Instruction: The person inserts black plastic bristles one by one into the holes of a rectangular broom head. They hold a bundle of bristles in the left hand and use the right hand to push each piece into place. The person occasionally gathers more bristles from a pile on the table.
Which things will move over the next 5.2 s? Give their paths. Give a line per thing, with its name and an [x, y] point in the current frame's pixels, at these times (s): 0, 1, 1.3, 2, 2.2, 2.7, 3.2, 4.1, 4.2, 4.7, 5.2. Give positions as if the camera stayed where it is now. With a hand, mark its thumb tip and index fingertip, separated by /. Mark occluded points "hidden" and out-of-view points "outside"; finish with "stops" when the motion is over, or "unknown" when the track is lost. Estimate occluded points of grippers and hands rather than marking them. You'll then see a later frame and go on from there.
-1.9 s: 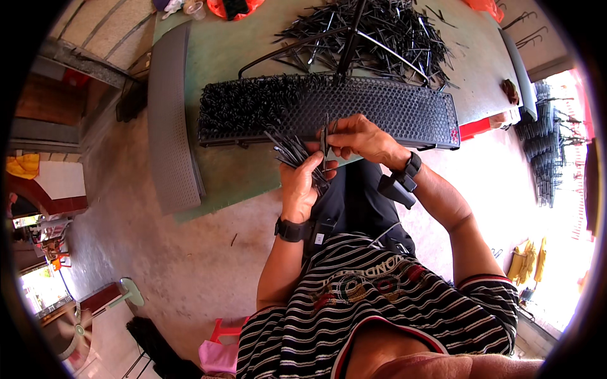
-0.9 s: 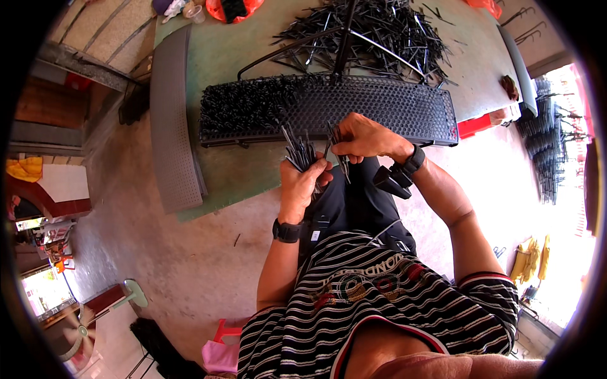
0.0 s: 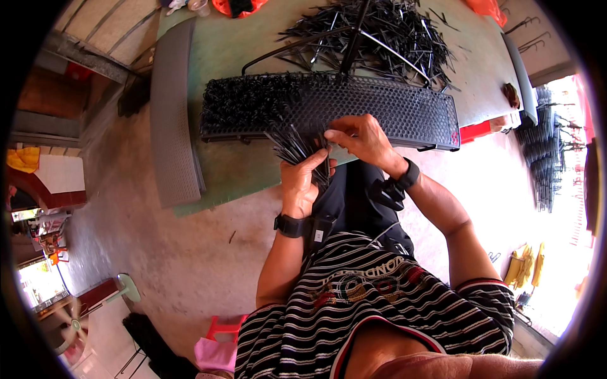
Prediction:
right hand: [332, 133]/[333, 127] [322, 77]/[324, 72] [316, 122]/[322, 118] [340, 69]/[342, 63] [332, 75]/[333, 72] [338, 94]/[338, 87] [342, 70]/[345, 62] [349, 71]/[354, 63] [345, 71]/[348, 64] [322, 128]/[327, 129] [341, 72]/[342, 65]

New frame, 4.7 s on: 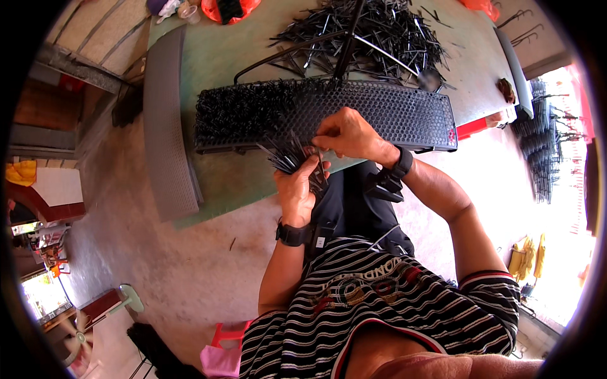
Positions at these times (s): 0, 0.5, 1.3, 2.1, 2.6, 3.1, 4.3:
bundle of black plastic bristles: [293, 159] [290, 158] [288, 167] [277, 176] [278, 175] [276, 175] [293, 174]
left hand: [317, 156]/[312, 150] [309, 159]/[305, 149] [309, 165]/[307, 160] [291, 174]/[291, 173] [294, 172]/[293, 167] [292, 174]/[289, 169] [312, 177]/[311, 175]
right hand: [318, 135]/[323, 136] [335, 77]/[336, 70] [316, 122]/[313, 123] [317, 90]/[314, 85] [299, 156]/[301, 156] [307, 95]/[310, 86] [316, 94]/[317, 83]

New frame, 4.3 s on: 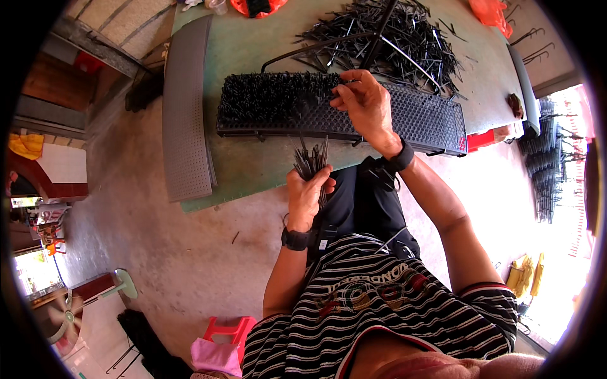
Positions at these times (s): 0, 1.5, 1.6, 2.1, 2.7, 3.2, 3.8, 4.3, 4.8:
bundle of black plastic bristles: [311, 164] [302, 159] [304, 159] [300, 161] [296, 163] [312, 164] [305, 166] [308, 165] [313, 166]
left hand: [329, 168]/[328, 167] [318, 155]/[317, 150] [322, 155]/[320, 152] [315, 161]/[313, 156] [312, 165]/[311, 162] [329, 169]/[328, 163] [320, 170]/[321, 168] [324, 169]/[323, 164] [328, 170]/[327, 163]
right hand: [341, 88]/[343, 78] [324, 132]/[321, 134] [325, 127]/[322, 131] [336, 93]/[340, 85] [313, 103]/[312, 96] [323, 116]/[320, 118] [322, 98]/[325, 93] [313, 136]/[311, 127] [328, 96]/[327, 95]

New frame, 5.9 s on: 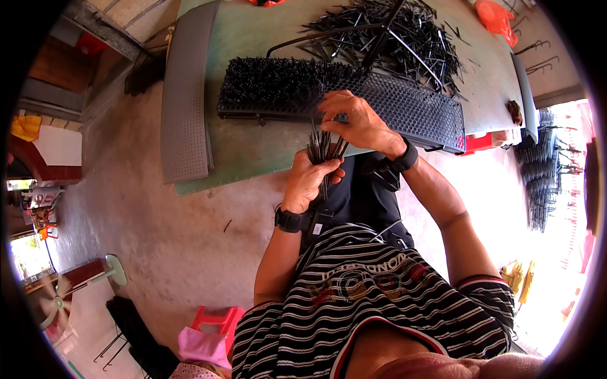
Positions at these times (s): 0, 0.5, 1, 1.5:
left hand: [339, 160]/[338, 152] [331, 151]/[331, 146] [335, 142]/[339, 137] [326, 138]/[325, 134]
right hand: [327, 127]/[326, 121] [327, 110]/[330, 110] [357, 94]/[357, 97] [350, 148]/[340, 134]

